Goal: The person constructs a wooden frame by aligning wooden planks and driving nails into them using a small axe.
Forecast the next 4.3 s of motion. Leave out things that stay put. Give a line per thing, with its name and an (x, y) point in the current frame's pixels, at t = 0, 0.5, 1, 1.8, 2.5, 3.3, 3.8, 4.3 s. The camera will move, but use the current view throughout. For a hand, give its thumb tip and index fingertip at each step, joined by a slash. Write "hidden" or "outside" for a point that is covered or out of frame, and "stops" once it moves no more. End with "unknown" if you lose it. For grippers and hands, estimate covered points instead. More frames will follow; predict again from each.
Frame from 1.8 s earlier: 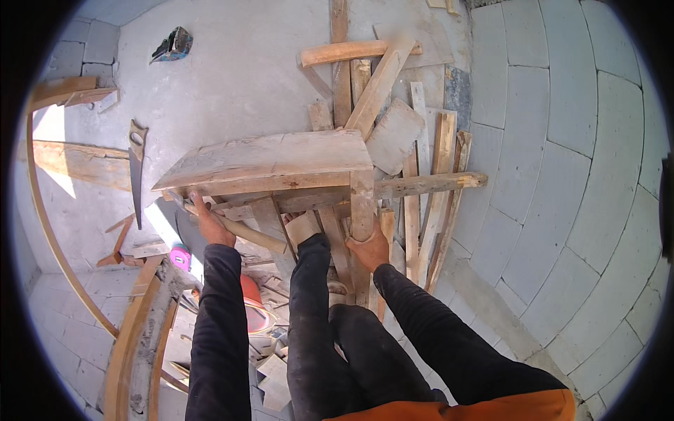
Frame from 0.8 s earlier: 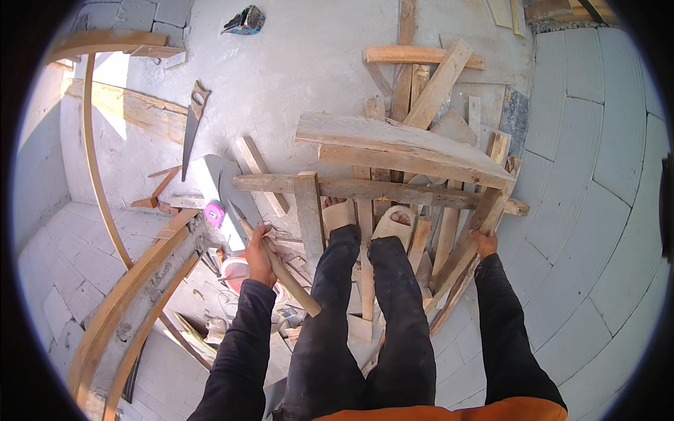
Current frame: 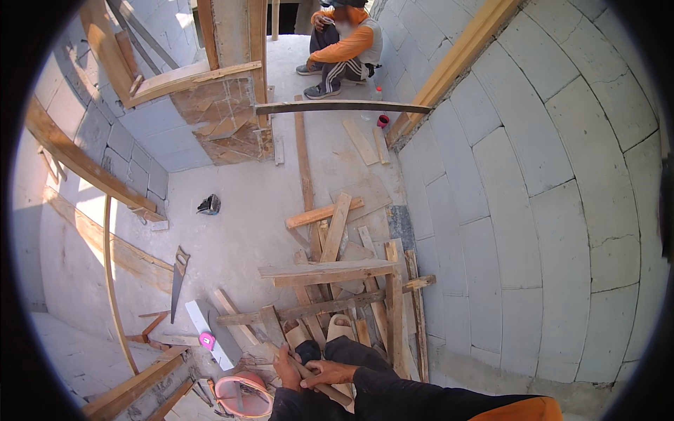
small axe with wooden handle: (305, 373) (350, 353) (379, 366) (355, 352) (365, 322) (309, 286) (354, 336) (400, 342)
long wooden leg plank: (274, 329) (274, 329) (274, 329) (274, 329) (284, 354) (262, 360) (262, 364) (272, 358)
left hand: (282, 345)/(287, 352) (291, 377)/(297, 376) (286, 371)/(285, 362) (313, 348)/(302, 345) (285, 337)/(268, 333) (247, 331)/(253, 330) (241, 332)/(253, 335) (250, 326)/(260, 328)
right hand: (303, 381)/(305, 378) (347, 352)/(340, 358) (367, 369)/(367, 365) (345, 361)/(347, 349) (358, 340)/(359, 330) (306, 302)/(305, 290) (351, 351)/(349, 339) (399, 355)/(396, 345)

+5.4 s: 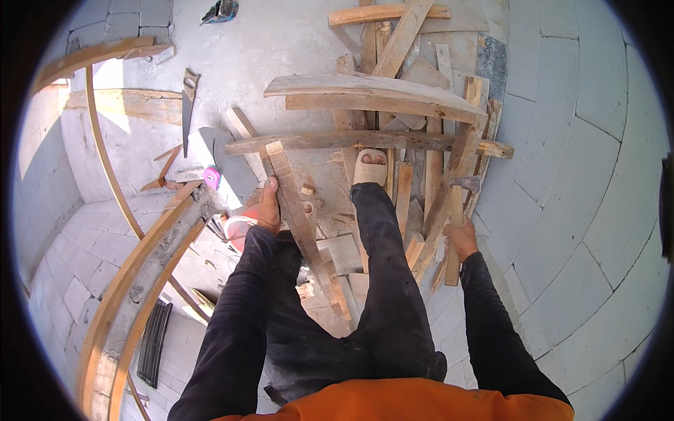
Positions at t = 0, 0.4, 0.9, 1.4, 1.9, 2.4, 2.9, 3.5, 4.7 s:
small axe with wooden handle: (456, 221) (400, 100) (302, 66) (299, 70) (300, 74) (303, 71) (360, 82) (336, 175) (391, 167)
wooden frame with flat top board: (381, 97) (381, 97) (388, 100) (386, 98) (394, 95) (397, 99) (387, 101) (387, 104) (397, 107)
long wooden leg plank: (298, 223) (302, 203) (282, 174) (283, 176) (296, 170) (295, 166) (293, 166) (297, 169) (302, 181)
left hand: (268, 179)/(285, 178) (287, 152)/(299, 156) (277, 130)/(295, 136) (289, 127)/(305, 131) (299, 131)/(309, 132) (287, 103)/(309, 108) (298, 91)/(307, 96) (286, 87)/(298, 94) (294, 92)/(303, 99)
right hand: (445, 228)/(449, 218) (390, 137)/(401, 109) (294, 82)/(306, 63) (294, 90)/(305, 67) (301, 93)/(310, 66) (306, 90)/(313, 64) (340, 99)/(359, 86) (322, 163)/(333, 160) (384, 154)/(385, 155)

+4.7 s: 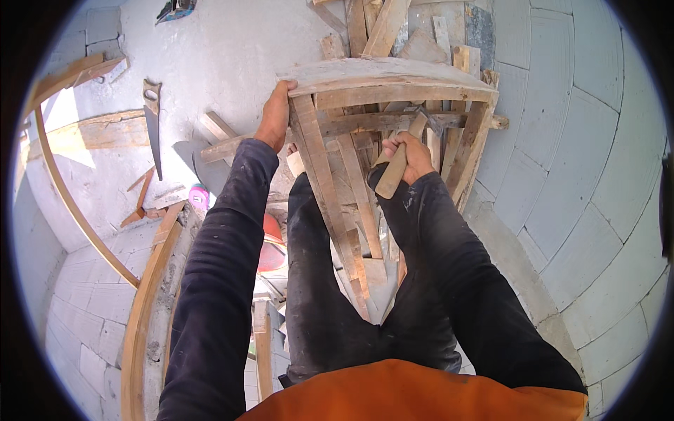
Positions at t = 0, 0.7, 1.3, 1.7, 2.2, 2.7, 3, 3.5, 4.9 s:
small axe with wooden handle: (405, 149) (353, 217) (353, 222) (353, 220) (349, 225) (353, 217) (396, 172) (365, 40) (348, 44)
wooden frame with flat top board: (395, 84) (385, 84) (376, 84) (447, 157) (447, 157) (393, 77) (388, 74) (386, 73) (398, 74)
long wooden leg plank: (321, 184) (327, 185) (315, 167) (322, 195) (328, 197) (318, 166) (317, 173) (321, 170) (324, 175)
left hand: (291, 80)/(298, 88) (284, 76)/(298, 83) (282, 75)/(291, 84) (265, 67)/(278, 73) (299, 52)/(314, 62) (296, 63)/(305, 72) (295, 66)/(303, 75) (293, 69)/(303, 77) (318, 69)/(306, 78)
right hand: (396, 137)/(396, 138) (343, 219)/(344, 213) (344, 225)/(343, 222) (346, 220)/(346, 225) (339, 224)/(338, 228) (343, 222)/(346, 218) (382, 187)/(395, 175) (356, 61)/(372, 40) (345, 66)/(359, 45)

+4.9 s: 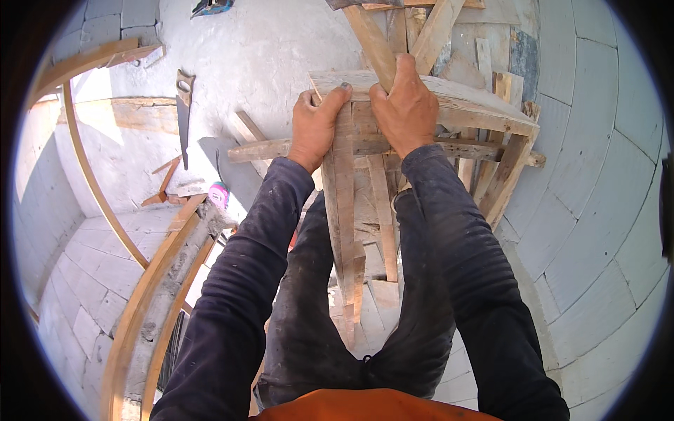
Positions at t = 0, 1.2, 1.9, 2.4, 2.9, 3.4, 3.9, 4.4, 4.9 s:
small axe with wooden handle: (383, 63) (415, 144) (349, 69) (399, 88) (408, 96) (425, 61) (416, 50) (395, 85) (392, 88)
left hand: (348, 87)/(338, 94) (332, 80)/(332, 90) (322, 95)/(333, 87) (326, 81)/(332, 84) (345, 82)/(345, 90) (349, 83)/(347, 90) (348, 85)/(344, 93) (346, 86)/(344, 91) (308, 94)/(342, 107)
right hand: (378, 86)/(395, 65) (407, 168)/(421, 146) (337, 95)/(349, 72) (387, 113)/(405, 95) (410, 133)/(420, 102) (432, 92)/(428, 47) (424, 88)/(414, 43) (398, 120)/(411, 75) (395, 124)/(408, 82)

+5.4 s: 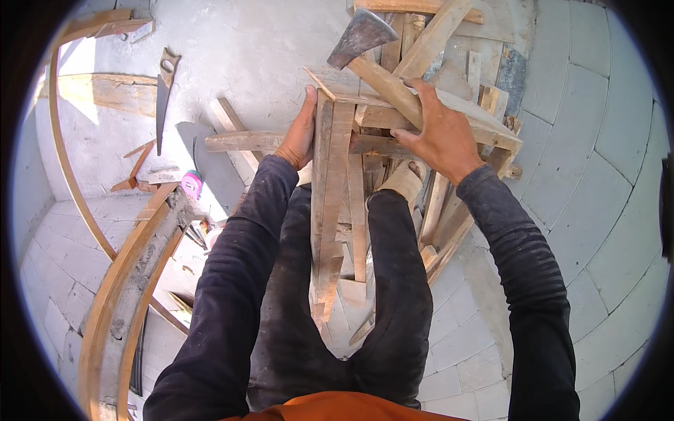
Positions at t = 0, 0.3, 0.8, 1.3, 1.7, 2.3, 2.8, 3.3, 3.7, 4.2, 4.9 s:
small axe with wooden handle: (395, 93) (402, 91) (393, 93) (408, 102) (436, 106) (450, 106) (421, 88) (435, 93) (423, 96) (416, 95) (413, 93)
wooden frame with flat top board: (423, 114) (426, 112) (427, 108) (441, 115) (451, 120) (438, 115) (447, 120) (455, 117) (464, 121) (458, 117) (460, 116)
long wooden leg plank: (327, 195) (330, 195) (328, 197) (344, 199) (360, 201) (362, 198) (367, 201) (368, 200) (368, 193) stops
left hand: (302, 88)/(344, 104) (304, 90)/(338, 102) (296, 90)/(334, 113) (318, 94)/(351, 114) (349, 98)/(364, 109) (356, 100)/(357, 107) (357, 105)/(366, 109) (369, 88)/(374, 98) (367, 81)/(382, 99) (365, 79)/(376, 98) (361, 84)/(369, 98)
right hand: (398, 132)/(412, 83) (400, 129)/(415, 81) (392, 128)/(408, 81) (409, 134)/(423, 90) (428, 139)/(446, 99) (448, 135)/(454, 93) (432, 90)/(393, 77) (432, 118)/(432, 94) (415, 117)/(422, 97) stops

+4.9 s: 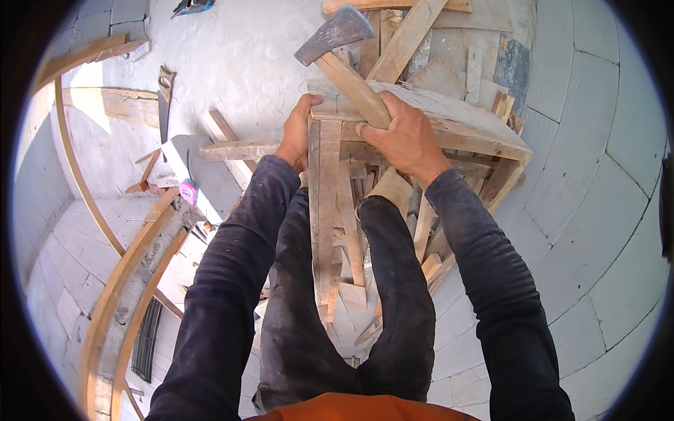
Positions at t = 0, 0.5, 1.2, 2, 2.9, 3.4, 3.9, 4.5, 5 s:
small axe with wooden handle: (363, 100) (405, 107) (388, 116) (278, 129) (379, 72) (431, 51) (417, 78) (454, 40) (424, 132)
wooden frame with flat top board: (427, 119) (416, 123) (404, 124) (415, 123) (414, 121) (417, 116) (418, 121) (417, 118) (413, 128)
left hand: (315, 96)/(332, 107) (315, 96)/(332, 105) (317, 94)/(334, 99) (326, 97)/(333, 91) (334, 94)/(346, 104) (328, 96)/(345, 107) stops
right hand: (361, 126)/(375, 105) (411, 135)/(418, 102) (423, 137)/(390, 95) (299, 132)/(294, 104) (387, 103)/(388, 53) (417, 77)/(425, 46) (414, 82)/(415, 48) (423, 59)/(429, 34) (417, 115)/(420, 78)

